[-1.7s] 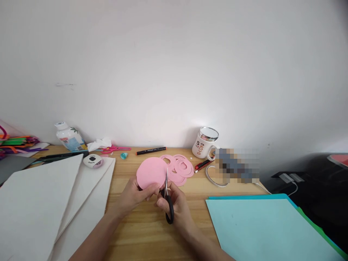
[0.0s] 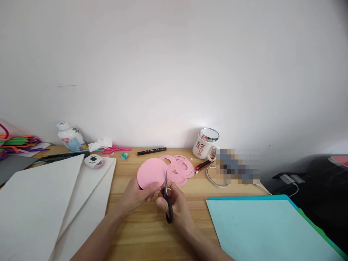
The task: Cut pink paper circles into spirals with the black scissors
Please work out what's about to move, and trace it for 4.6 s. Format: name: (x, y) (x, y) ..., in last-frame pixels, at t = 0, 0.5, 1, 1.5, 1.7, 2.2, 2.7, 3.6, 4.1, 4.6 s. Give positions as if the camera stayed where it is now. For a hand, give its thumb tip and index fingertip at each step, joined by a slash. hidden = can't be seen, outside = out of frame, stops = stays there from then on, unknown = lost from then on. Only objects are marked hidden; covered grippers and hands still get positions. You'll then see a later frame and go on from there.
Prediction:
left hand: (160, 184)/(157, 190) (158, 183)/(150, 194) (158, 180)/(150, 194) (161, 184)/(154, 193) (161, 184)/(155, 193) (159, 182)/(153, 192) (157, 181)/(151, 192) (158, 184)/(150, 192) (157, 182)/(148, 192) (156, 179)/(150, 188)

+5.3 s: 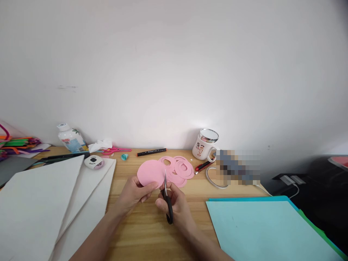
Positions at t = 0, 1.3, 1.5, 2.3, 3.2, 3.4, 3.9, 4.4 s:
right hand: (156, 201)/(162, 192) (153, 202)/(160, 196) (154, 203)/(161, 193) (155, 201)/(162, 195) (151, 207)/(160, 195) (153, 206)/(159, 192) (155, 203)/(160, 194) (154, 201)/(160, 196)

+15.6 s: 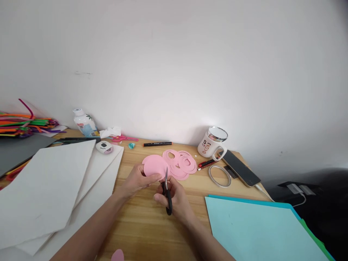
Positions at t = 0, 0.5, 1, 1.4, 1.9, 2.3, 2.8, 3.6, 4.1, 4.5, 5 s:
right hand: (153, 198)/(161, 186) (153, 197)/(161, 184) (155, 193)/(160, 185) (158, 191)/(161, 188) (155, 193)/(159, 190) (155, 194)/(159, 190) (156, 192)/(159, 190) stops

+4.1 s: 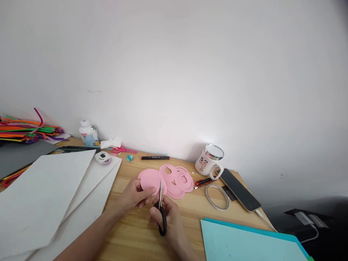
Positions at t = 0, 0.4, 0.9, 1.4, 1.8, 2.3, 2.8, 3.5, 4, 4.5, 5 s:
right hand: (151, 209)/(154, 207) (150, 210)/(152, 203) (150, 209)/(153, 204) (150, 207)/(152, 205) (150, 209)/(154, 200) (151, 208)/(155, 204) (150, 209)/(153, 203) (152, 207)/(156, 203) (151, 207)/(153, 203) (150, 207)/(156, 200) (150, 208)/(157, 201)

